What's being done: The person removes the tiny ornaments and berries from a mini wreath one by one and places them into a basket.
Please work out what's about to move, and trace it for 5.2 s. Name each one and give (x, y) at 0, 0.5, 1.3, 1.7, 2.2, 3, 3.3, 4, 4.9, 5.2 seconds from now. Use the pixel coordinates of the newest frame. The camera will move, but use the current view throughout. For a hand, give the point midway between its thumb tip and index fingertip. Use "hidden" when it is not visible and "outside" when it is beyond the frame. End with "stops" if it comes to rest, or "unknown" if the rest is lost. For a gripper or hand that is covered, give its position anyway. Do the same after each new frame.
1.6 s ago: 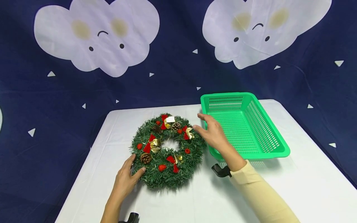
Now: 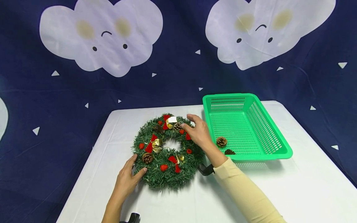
right hand: (185, 120) (181, 120) (180, 121) (178, 121) (177, 122) (176, 124) (177, 125) (177, 124) (175, 121) (175, 121)

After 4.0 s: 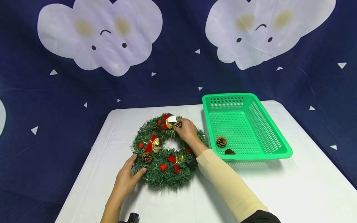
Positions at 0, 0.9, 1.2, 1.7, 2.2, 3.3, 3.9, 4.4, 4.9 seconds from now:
small white-tipped pine cone: (178, 125) (178, 122) (178, 122) (176, 120) (179, 117) (196, 117) (204, 118) (210, 119) (215, 121)
right hand: (176, 124) (175, 121) (174, 120) (174, 118) (177, 116) (194, 115) (202, 116) (209, 118) (213, 119)

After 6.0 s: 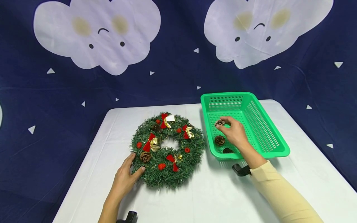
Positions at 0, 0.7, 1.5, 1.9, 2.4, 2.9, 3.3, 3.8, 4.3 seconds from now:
small white-tipped pine cone: (220, 123) (223, 127) (225, 129) (232, 141) stops
right hand: (220, 122) (222, 125) (223, 129) (224, 129) (224, 128) (222, 125) (218, 124) (211, 123) (199, 125)

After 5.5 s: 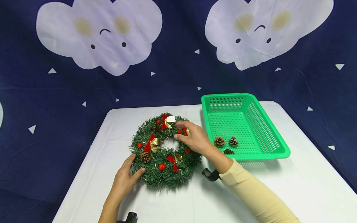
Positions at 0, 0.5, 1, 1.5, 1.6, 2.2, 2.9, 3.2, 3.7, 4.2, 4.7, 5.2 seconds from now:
right hand: (176, 130) (167, 134) (159, 139) (153, 143) (152, 143) (146, 148) (143, 153) (143, 154) (143, 155) (143, 157) stops

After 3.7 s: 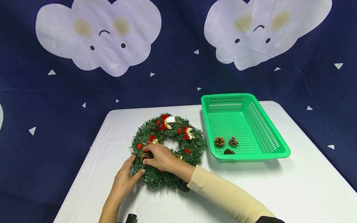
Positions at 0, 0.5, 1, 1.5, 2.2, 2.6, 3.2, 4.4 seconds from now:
brown pine cone: (146, 157) (147, 158) (147, 158) (147, 158) (148, 155) (150, 152) (155, 147) (167, 137)
right hand: (143, 156) (143, 158) (144, 159) (144, 159) (144, 155) (146, 151) (151, 147) (165, 137)

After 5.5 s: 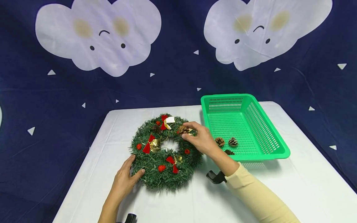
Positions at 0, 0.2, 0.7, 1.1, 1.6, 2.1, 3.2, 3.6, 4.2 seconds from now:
brown pine cone: (184, 131) (187, 129) (195, 128) (201, 127) (209, 127) (215, 128) (220, 128) (222, 129) (226, 130)
right hand: (183, 130) (186, 129) (194, 127) (201, 126) (209, 126) (214, 125) (220, 126) (223, 126) (225, 129)

